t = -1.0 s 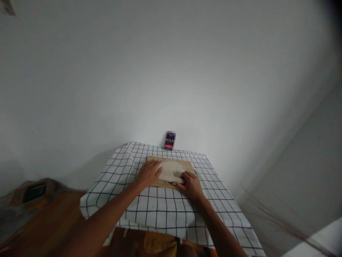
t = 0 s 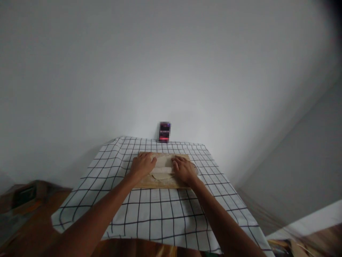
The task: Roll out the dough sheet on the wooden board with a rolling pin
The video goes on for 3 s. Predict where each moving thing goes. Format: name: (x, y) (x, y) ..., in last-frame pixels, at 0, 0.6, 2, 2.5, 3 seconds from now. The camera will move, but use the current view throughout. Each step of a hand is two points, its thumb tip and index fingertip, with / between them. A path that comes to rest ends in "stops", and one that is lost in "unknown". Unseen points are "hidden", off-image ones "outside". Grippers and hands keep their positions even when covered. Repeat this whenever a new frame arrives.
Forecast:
wooden rolling pin: (163, 170) (164, 174) (169, 162) (170, 165) (165, 158)
left hand: (155, 158)/(154, 155) (155, 166)/(156, 160) (165, 168)/(164, 162) (167, 159)/(164, 155) (163, 145)/(158, 149)
right hand: (174, 162)/(172, 160) (175, 168)/(172, 164) (181, 156)/(180, 160) (178, 155)/(177, 158) (175, 146)/(175, 149)

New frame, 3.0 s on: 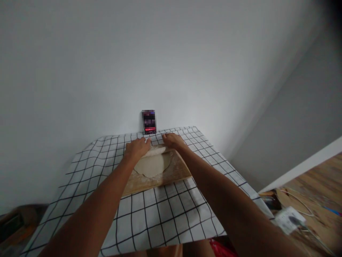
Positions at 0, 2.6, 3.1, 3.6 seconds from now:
wooden rolling pin: (156, 151) (161, 163) (158, 150) (156, 145)
left hand: (150, 139)/(145, 143) (154, 165)/(152, 158) (150, 144)/(148, 145) (150, 133)/(146, 138)
right hand: (163, 136)/(164, 140) (173, 153)/(174, 154) (169, 137)/(172, 142) (167, 133)/(169, 134)

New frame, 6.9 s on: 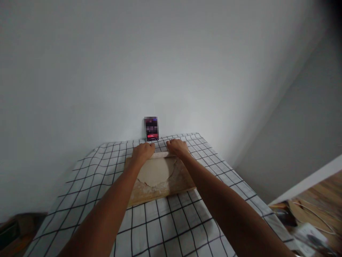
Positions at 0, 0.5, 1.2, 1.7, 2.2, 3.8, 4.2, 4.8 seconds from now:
wooden rolling pin: (161, 155) (160, 155) (161, 160) (162, 166) (161, 172) (147, 160) (148, 156) (149, 155)
left hand: (153, 146)/(149, 149) (151, 147)/(149, 150) (152, 156)/(151, 160) (152, 165)/(153, 163) (150, 180)/(155, 171) (138, 151)/(138, 156) (142, 143)/(139, 150) (144, 142)/(139, 153)
right hand: (169, 142)/(171, 145) (169, 144)/(171, 147) (171, 153)/(172, 155) (172, 160)/(172, 161) (174, 174)/(173, 165) (155, 150)/(157, 153) (157, 145)/(159, 146) (158, 143)/(159, 145)

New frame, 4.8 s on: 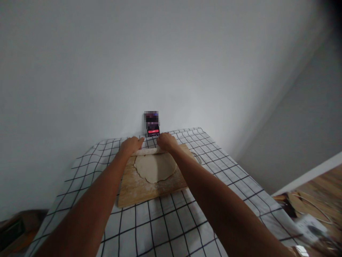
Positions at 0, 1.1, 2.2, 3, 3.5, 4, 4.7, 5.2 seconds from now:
wooden rolling pin: (150, 151) (147, 159) (144, 173) (144, 168) (145, 165) (146, 162) (148, 156) (147, 152)
left hand: (144, 138)/(140, 150) (137, 154)/(139, 153) (132, 177)/(139, 172) (136, 167)/(139, 161) (139, 159)/(141, 156) (142, 156)/(141, 151) (146, 145)/(144, 149) unknown
right hand: (159, 139)/(160, 141) (157, 150)/(160, 153) (156, 174)/(157, 172) (153, 163)/(158, 165) (153, 158)/(159, 161) (155, 154)/(160, 156) (155, 144)/(160, 148) (155, 139)/(159, 140)

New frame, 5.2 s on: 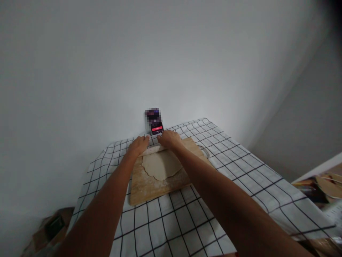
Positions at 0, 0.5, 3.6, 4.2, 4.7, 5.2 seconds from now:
wooden rolling pin: (153, 150) (154, 148) (156, 170) (159, 157) (158, 151) (158, 151)
right hand: (158, 136)/(164, 137) (161, 133)/(163, 133) (163, 166)/(167, 160) (165, 141)/(168, 142) (167, 135)/(169, 135) (164, 133)/(167, 134)

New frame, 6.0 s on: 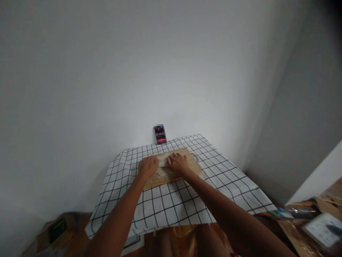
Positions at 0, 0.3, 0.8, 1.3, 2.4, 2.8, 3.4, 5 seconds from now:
wooden rolling pin: (162, 164) (162, 166) (168, 160) (168, 159) (167, 168) (162, 173) (155, 177) (166, 156)
right hand: (167, 160)/(169, 161) (166, 168)/(170, 167) (177, 152)/(177, 152) (175, 149)/(175, 151) (173, 170)/(173, 164) (172, 183)/(166, 172) (165, 188)/(158, 180) (172, 147)/(173, 150)

